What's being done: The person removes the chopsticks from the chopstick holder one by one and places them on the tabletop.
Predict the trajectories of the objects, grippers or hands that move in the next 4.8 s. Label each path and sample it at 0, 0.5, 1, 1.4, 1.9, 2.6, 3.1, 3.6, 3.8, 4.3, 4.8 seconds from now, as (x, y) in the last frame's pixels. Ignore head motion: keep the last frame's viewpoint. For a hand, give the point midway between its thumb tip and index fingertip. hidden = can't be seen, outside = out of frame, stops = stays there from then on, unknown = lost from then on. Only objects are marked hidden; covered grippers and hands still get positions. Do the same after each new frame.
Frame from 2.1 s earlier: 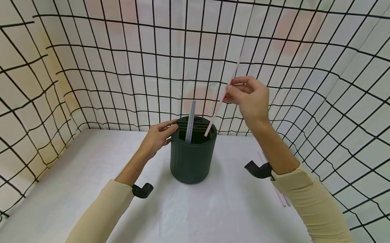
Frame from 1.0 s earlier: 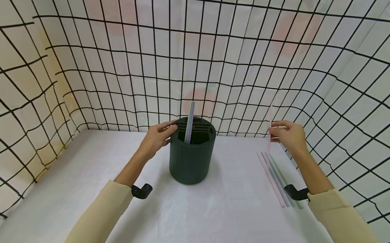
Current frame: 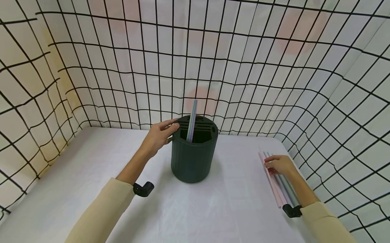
purple chopstick: (193, 122) (193, 122) (193, 122) (193, 122) (193, 122) (194, 123) (195, 122) (207, 108) (218, 99) (247, 100) (261, 127)
right hand: (267, 162) (266, 163) (266, 163) (258, 147) (221, 121) (195, 127) (198, 124) (212, 102) (224, 91) (250, 91) (263, 115)

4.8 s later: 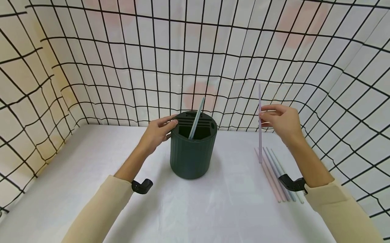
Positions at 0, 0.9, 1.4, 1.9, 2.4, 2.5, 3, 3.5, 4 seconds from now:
purple chopstick: (260, 124) (268, 167) (264, 171) (263, 173) stops
right hand: (262, 111) (265, 151) (262, 159) (262, 161) (262, 162) (262, 161) (242, 132) (204, 120) (198, 123)

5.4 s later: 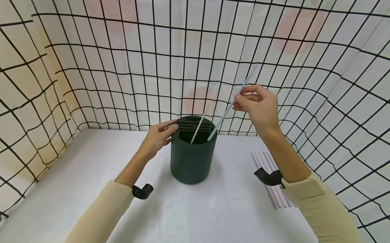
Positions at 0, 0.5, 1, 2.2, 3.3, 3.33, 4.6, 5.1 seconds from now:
blue chopstick: (232, 104) (264, 114) (271, 150) (260, 177) (260, 181) stops
pale green chopstick: (199, 124) (199, 124) (199, 124) (199, 124) (199, 124) (199, 124) (200, 124) (211, 109)
right hand: (239, 95) (268, 105) (270, 134) (258, 163) (248, 141) (246, 139) (200, 127) (216, 103)

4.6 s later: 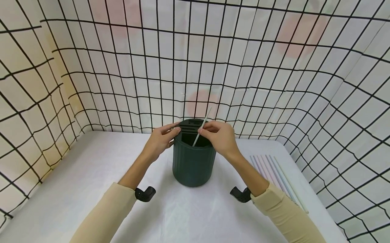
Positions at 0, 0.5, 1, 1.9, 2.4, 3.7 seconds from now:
pale green chopstick: (202, 126) (214, 112) (243, 97) (265, 155) (259, 177) (259, 183)
right hand: (202, 130) (218, 106) (246, 91) (266, 132) (257, 160) (256, 169)

